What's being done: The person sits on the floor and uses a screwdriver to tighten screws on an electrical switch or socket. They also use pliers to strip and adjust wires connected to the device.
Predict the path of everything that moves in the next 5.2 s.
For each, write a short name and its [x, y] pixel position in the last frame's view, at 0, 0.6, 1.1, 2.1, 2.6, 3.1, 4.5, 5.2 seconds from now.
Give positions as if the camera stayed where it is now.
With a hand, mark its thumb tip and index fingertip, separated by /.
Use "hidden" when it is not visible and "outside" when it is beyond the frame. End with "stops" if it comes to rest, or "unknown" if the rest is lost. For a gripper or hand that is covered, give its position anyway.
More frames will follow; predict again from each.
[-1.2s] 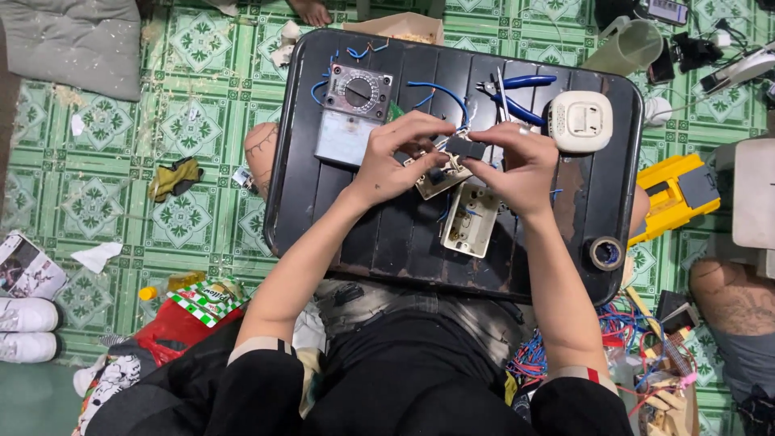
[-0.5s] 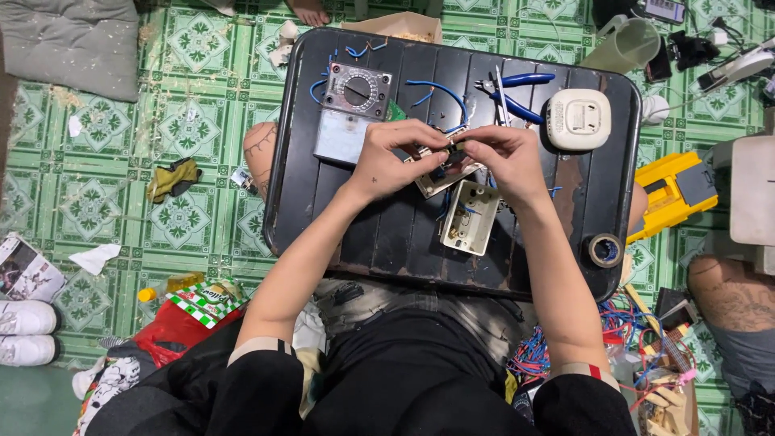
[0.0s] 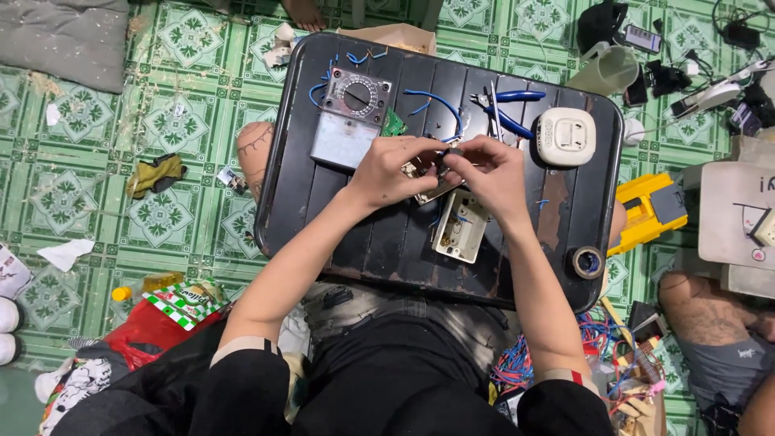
small black switch module: [442, 157] [434, 127] [422, 113] [402, 102] [389, 102] [376, 102] hidden hidden
screwdriver with orange-yellow handle: [498, 126] [498, 126] [508, 146] [456, 161] [454, 168] [430, 170] [542, 138] [567, 137]
left hand: [436, 165]/[448, 149] [432, 141]/[433, 112] [418, 130]/[417, 105] [388, 102]/[404, 87] [376, 111]/[402, 104] [356, 98]/[382, 86] [480, 148]/[495, 150] [525, 144]/[538, 137]
right hand: [445, 160]/[452, 151] [509, 128]/[504, 130] [503, 167]/[509, 145] [463, 181]/[450, 156] [463, 186]/[447, 160] [442, 188]/[428, 160] [534, 117]/[538, 109] [568, 108]/[572, 97]

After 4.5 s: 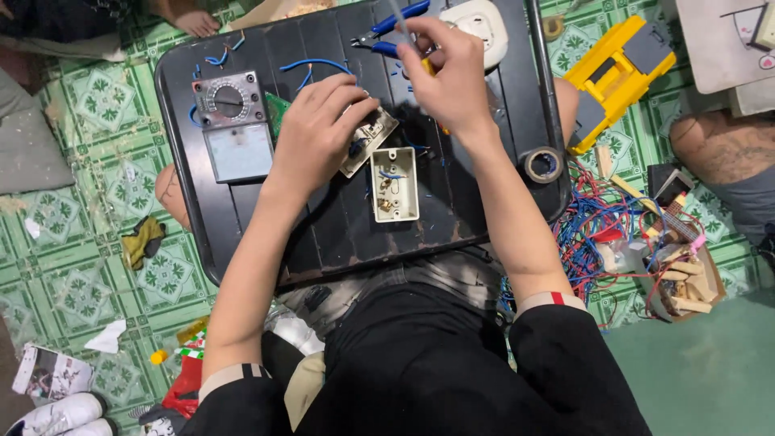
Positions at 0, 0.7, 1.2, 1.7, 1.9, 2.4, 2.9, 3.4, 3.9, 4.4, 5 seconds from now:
small black switch module: hidden hidden [288, 69] [258, 70] [259, 74] [257, 85] [234, 73] [296, 80] hidden hidden [357, 81]
screwdriver with orange-yellow handle: [420, 63] [450, 48] [378, 94] [366, 115] [366, 119] [373, 126] [345, 126] [387, 97] [464, 36] [464, 31] hidden
left hand: [356, 105]/[372, 101] [402, 79]/[414, 64] [292, 82]/[280, 55] [264, 75]/[245, 48] [265, 77]/[248, 51] [260, 84]/[264, 66] [242, 75]/[238, 59] [298, 88]/[284, 57] [413, 120]/[437, 117] [411, 111]/[425, 100] [359, 91]/[356, 73]
right hand: [399, 45]/[398, 34] [431, 17]/[429, 2] [378, 102]/[358, 80] [374, 124]/[341, 103] [375, 126]/[340, 105] [377, 130]/[342, 112] [358, 135]/[321, 110] [378, 92]/[356, 50] [460, 10]/outside [458, 8]/outside [377, 89]/[378, 87]

